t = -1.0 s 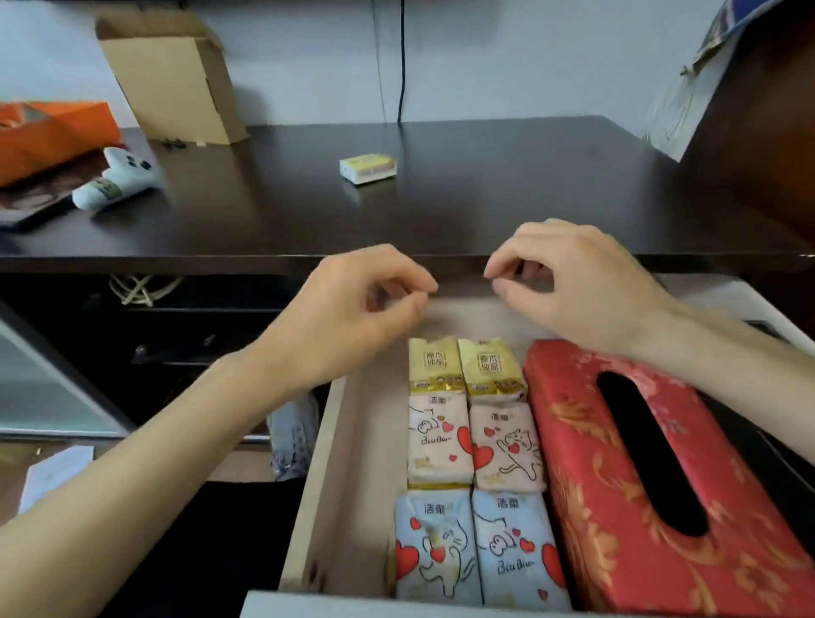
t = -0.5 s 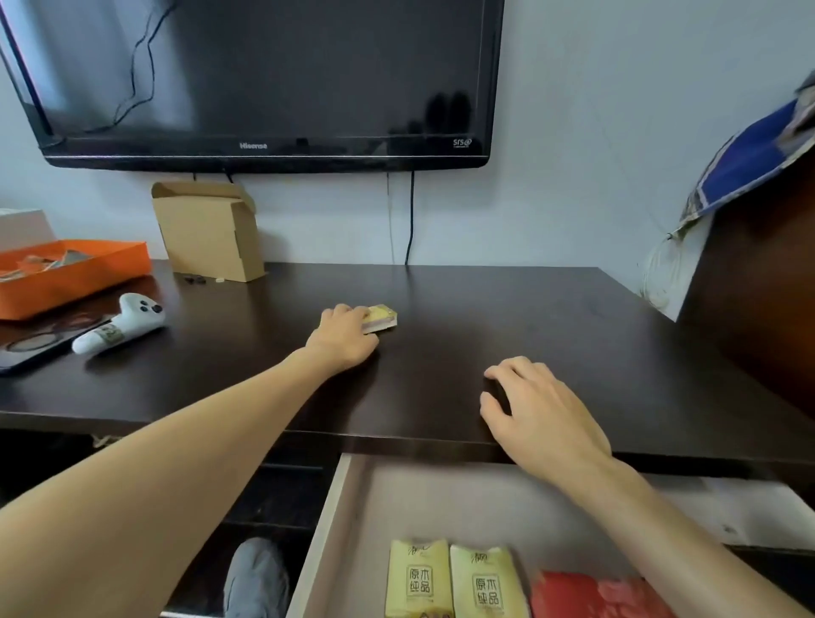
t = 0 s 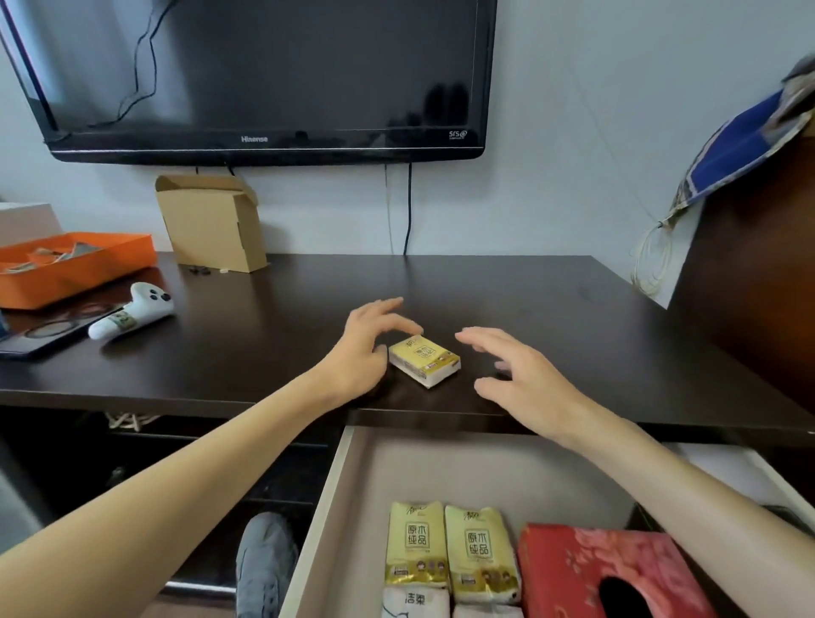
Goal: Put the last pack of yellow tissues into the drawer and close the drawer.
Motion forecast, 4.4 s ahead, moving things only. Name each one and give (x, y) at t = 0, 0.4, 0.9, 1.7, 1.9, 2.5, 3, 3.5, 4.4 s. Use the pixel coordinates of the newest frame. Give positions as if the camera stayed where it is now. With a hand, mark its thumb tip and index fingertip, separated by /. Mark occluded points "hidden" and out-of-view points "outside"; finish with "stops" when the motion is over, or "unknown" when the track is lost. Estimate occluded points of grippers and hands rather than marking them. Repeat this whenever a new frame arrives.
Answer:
yellow tissue pack: (424, 359) (414, 373) (470, 524) (486, 596) (486, 596) (486, 596) hidden hidden hidden
drawer with silver handle: (554, 535) (554, 535) (554, 535) (554, 535) (554, 535) (571, 584) (546, 497) (554, 516) (528, 481)
left hand: (372, 352)/(416, 336) (328, 404)/(358, 390) (342, 475)/(357, 470) (349, 558)/(369, 527) outside outside (468, 533)/(449, 489) outside/(360, 568) (406, 506)/(386, 432)
right hand: (479, 384)/(451, 337) (412, 391)/(424, 370) (464, 571)/(467, 474) outside/(526, 504) outside outside (615, 545)/(649, 488) outside/(811, 593) (625, 495)/(675, 440)

